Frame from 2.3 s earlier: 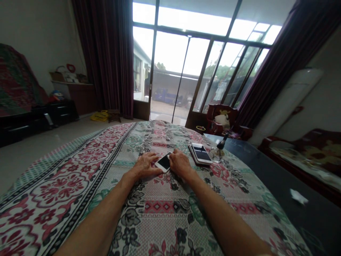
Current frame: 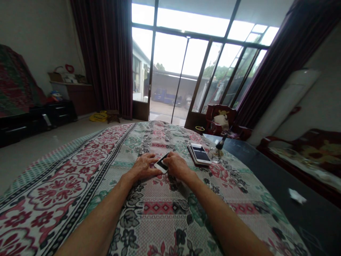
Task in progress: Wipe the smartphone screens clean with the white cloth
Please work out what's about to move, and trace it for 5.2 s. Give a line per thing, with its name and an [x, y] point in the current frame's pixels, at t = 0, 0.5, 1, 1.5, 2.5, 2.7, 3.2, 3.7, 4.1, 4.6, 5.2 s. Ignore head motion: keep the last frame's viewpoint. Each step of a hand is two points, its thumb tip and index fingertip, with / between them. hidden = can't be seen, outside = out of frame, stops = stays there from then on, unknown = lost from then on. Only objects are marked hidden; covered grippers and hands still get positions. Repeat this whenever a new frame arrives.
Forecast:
right hand: [167, 165]/[166, 167] [177, 157]/[174, 159] [168, 162]/[165, 165] [173, 158]/[171, 161] [172, 156]/[168, 156] [173, 157]/[167, 158] [172, 158]/[166, 158] [167, 173]/[162, 174] [174, 161]/[167, 161] [169, 167]/[163, 166] [173, 157]/[168, 157]

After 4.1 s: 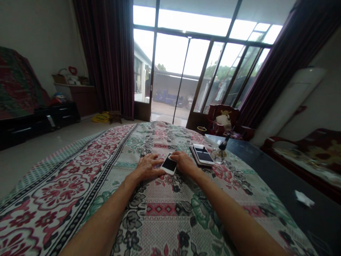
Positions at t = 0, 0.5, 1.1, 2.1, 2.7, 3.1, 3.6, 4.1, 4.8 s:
right hand: [176, 161]/[170, 161] [171, 168]/[165, 166] [175, 157]/[170, 158] [175, 158]/[169, 158] [176, 168]/[167, 167] [179, 160]/[172, 159] [179, 162]/[175, 161] [176, 162]/[172, 161] [173, 161]/[168, 163]

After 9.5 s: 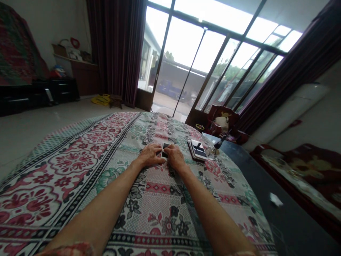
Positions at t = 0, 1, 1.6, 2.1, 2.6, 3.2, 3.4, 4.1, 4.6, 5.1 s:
right hand: [166, 154]/[163, 154] [167, 154]/[163, 155] [167, 155]/[163, 156] [167, 156]/[162, 156] [167, 155]/[162, 155] [169, 151]/[163, 151] [169, 145]/[164, 146] [168, 158]/[162, 158] [170, 144]/[165, 145] [168, 158]/[163, 159]

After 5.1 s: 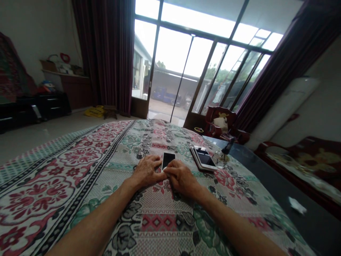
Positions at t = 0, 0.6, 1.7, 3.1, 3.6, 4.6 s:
white cloth: hidden hidden hidden hidden [174, 158] [186, 172]
right hand: [170, 173]/[163, 175] [174, 155]/[169, 155] [176, 158]/[172, 161] [178, 157]/[173, 157] [178, 158]/[172, 157] [177, 156]/[169, 154]

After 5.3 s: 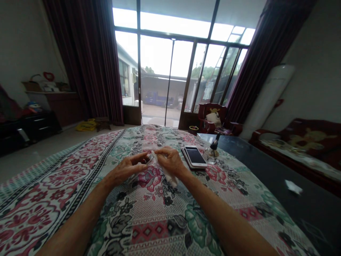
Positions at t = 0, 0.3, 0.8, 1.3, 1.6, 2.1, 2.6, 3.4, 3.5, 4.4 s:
white smartphone: [144, 159] [143, 159] [145, 161] [149, 163] [142, 161] [145, 162] [146, 163] [137, 162] [136, 163] [138, 159]
white cloth: [166, 174] [166, 174] [166, 176] [168, 173] [165, 177] [166, 176] [167, 175] [167, 196] [166, 199] [164, 192]
left hand: [146, 165]/[150, 154] [146, 165]/[150, 154] [148, 167]/[153, 157] [151, 170]/[158, 158] [147, 166]/[152, 156] [149, 168]/[154, 159] [148, 170]/[155, 162] [145, 155]/[141, 149] [145, 154]/[139, 148] [136, 153]/[137, 156]
right hand: [160, 155]/[153, 154] [158, 156]/[151, 155] [159, 156]/[152, 156] [161, 154]/[155, 154] [157, 156]/[150, 156] [159, 155]/[153, 155] [160, 155]/[154, 155] [138, 175]/[138, 179] [134, 177]/[136, 179] [145, 174]/[143, 173]

